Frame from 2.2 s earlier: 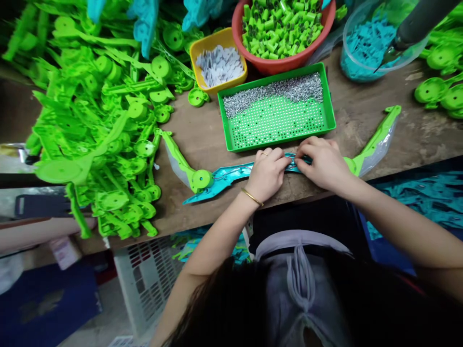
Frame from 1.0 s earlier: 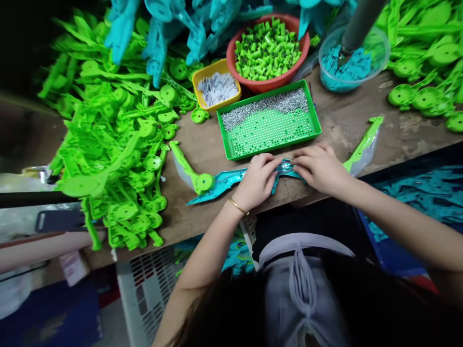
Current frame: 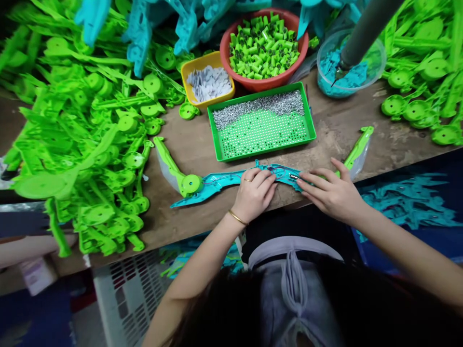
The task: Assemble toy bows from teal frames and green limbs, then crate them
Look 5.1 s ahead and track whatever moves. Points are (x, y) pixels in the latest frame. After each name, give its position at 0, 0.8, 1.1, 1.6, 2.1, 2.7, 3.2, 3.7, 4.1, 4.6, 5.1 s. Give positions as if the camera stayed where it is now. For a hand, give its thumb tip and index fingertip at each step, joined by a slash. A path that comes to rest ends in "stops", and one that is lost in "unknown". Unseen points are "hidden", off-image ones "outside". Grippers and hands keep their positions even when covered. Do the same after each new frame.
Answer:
left hand: (274, 185)/(276, 177) (281, 185)/(289, 175) (284, 187)/(289, 175) (229, 191)/(231, 183) (235, 186)/(230, 177) (232, 186)/(227, 178) (243, 193)/(241, 182) (268, 195)/(264, 177) (281, 191)/(275, 175) (283, 186)/(280, 171) (283, 185)/(281, 174)
right hand: (306, 192)/(297, 184) (306, 196)/(297, 185) (305, 196)/(298, 184) (306, 192)/(299, 183) (241, 186)/(237, 178) (236, 176)/(239, 175) (277, 171)/(274, 169) (276, 173)/(278, 171) (286, 174)/(287, 169) (286, 174)/(285, 174) (285, 171)/(286, 169)

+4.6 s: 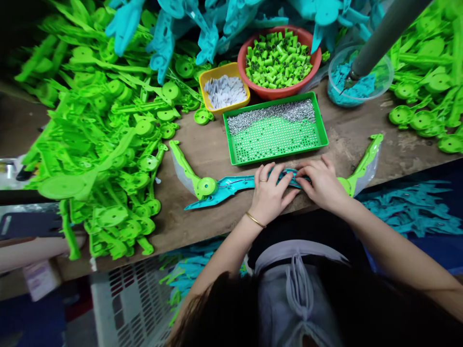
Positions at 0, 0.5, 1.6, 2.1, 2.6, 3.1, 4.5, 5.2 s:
teal bow cover half: hidden hidden hidden hidden hidden (160, 27) (126, 213) (281, 233)
small green spring peg: hidden hidden hidden hidden hidden (264, 166) (293, 216) hidden
left hand: (297, 190)/(293, 175) (296, 189)/(293, 179) (261, 147)/(258, 131) outside (168, 27)/outside (224, 141)/(256, 145) unknown
right hand: (299, 178)/(297, 178) (298, 175)/(297, 174) (315, 182)/(316, 181) (329, 150)/(326, 151) unknown

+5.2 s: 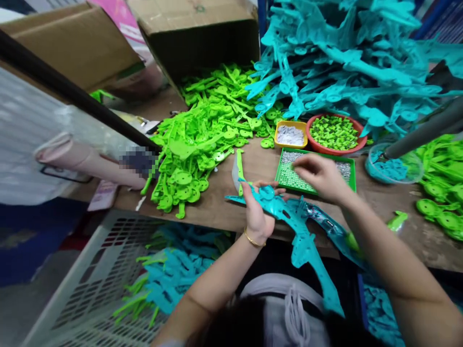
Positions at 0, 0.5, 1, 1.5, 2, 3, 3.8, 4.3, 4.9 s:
teal bow frame with green limbs: (305, 208) (305, 208) (305, 208) (305, 208) (305, 208) (305, 208) (306, 230) stops
teal bow cover half: (304, 241) (305, 247) (305, 252) (293, 245) (286, 247) (313, 184) (317, 213) (307, 221) (306, 218)
small green spring peg: hidden hidden hidden (243, 199) (210, 204) hidden hidden hidden hidden
left hand: (241, 179)/(265, 186) (251, 178)/(274, 185) (254, 182)/(278, 189) (220, 186)/(248, 185) (196, 187)/(228, 169) unknown
right hand: (296, 167)/(293, 165) (282, 197)/(277, 196) (277, 205)/(272, 204) (324, 194)/(327, 196) (313, 286)/(295, 271) (359, 216)/(364, 186) (358, 240)/(358, 218) (349, 244)/(352, 221) (350, 245)/(353, 223)

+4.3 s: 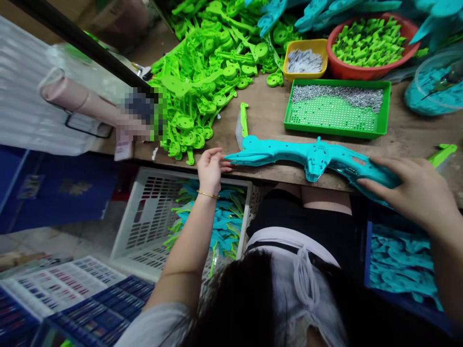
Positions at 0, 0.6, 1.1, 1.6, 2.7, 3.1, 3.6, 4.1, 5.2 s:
teal bow frame with green limbs: (313, 171) (313, 169) (313, 169) (313, 169) (314, 157) (335, 153) (351, 149) (340, 149) (349, 165)
teal bow cover half: (316, 158) (316, 158) (315, 161) (313, 162) (329, 153) (344, 151) (378, 146) (361, 145) (365, 160)
left hand: (219, 154)/(219, 150) (213, 148)/(214, 146) (206, 150)/(205, 148) (214, 149)/(214, 152) (388, 185)/(367, 177) (391, 187)/(380, 167) (404, 182)/(418, 161) (416, 175)/(398, 156) (384, 145)/(364, 147)
right hand: (364, 178)/(371, 159) (364, 179)/(372, 160) (357, 186)/(368, 162) (352, 186)/(361, 165) (409, 202)/(392, 210) (434, 171)/(417, 187) (402, 210)/(401, 199) (434, 201)/(410, 195) (446, 191)/(424, 191)

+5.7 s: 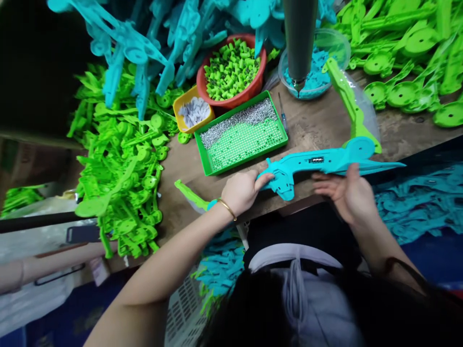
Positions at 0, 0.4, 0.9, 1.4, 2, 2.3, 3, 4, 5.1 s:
teal bow frame with green limbs: (280, 178) (302, 163) (310, 162) (319, 162) (312, 160) (283, 168) (234, 202) (274, 174) (282, 175)
teal bow cover half: (280, 176) (302, 161) (310, 161) (319, 160) (312, 159) (282, 167) (233, 201) (273, 172) (282, 174)
left hand: (273, 174)/(259, 186) (266, 179)/(253, 191) (274, 179)/(257, 191) (285, 178)/(268, 191) (272, 184)/(263, 189) (252, 213)/(245, 210) (220, 240)/(208, 237) (254, 225)/(259, 202) (255, 228)/(261, 204)
right hand: (343, 164)/(324, 172) (296, 169)/(301, 177) (250, 216)/(261, 224) (232, 231)/(239, 238) (240, 227)/(244, 237) (237, 250)/(245, 256) (235, 251)/(244, 245) (238, 244)/(244, 252) (237, 241)/(242, 251)

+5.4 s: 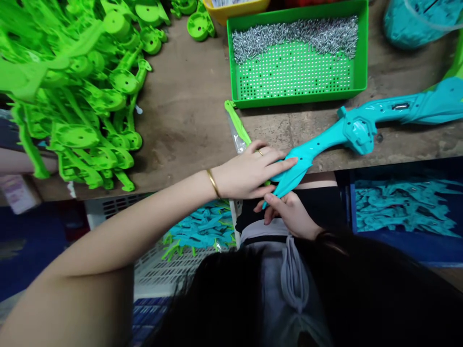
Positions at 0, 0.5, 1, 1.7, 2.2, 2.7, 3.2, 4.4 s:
teal bow frame with green limbs: (357, 130) (361, 132) (346, 132) (319, 144) (319, 138) (309, 138) (314, 134) (323, 137)
teal bow cover half: (357, 128) (361, 130) (348, 130) (320, 141) (319, 136) (309, 135) (314, 132) (323, 135)
small teal plastic piece: hidden hidden hidden hidden hidden outside (357, 111) hidden
left hand: (275, 185)/(295, 162) (322, 158)/(301, 148) (323, 148)/(296, 151) (299, 147)/(278, 145) (297, 127)/(281, 143) (290, 128)/(272, 141) (292, 130)/(270, 141) (298, 137)/(273, 143)
right hand: (264, 195)/(259, 207) (264, 193)/(261, 209) (275, 187)/(276, 203) (398, 110)/(391, 125) outside/(440, 2) outside (360, 111)/(349, 122) (352, 125)/(334, 111)

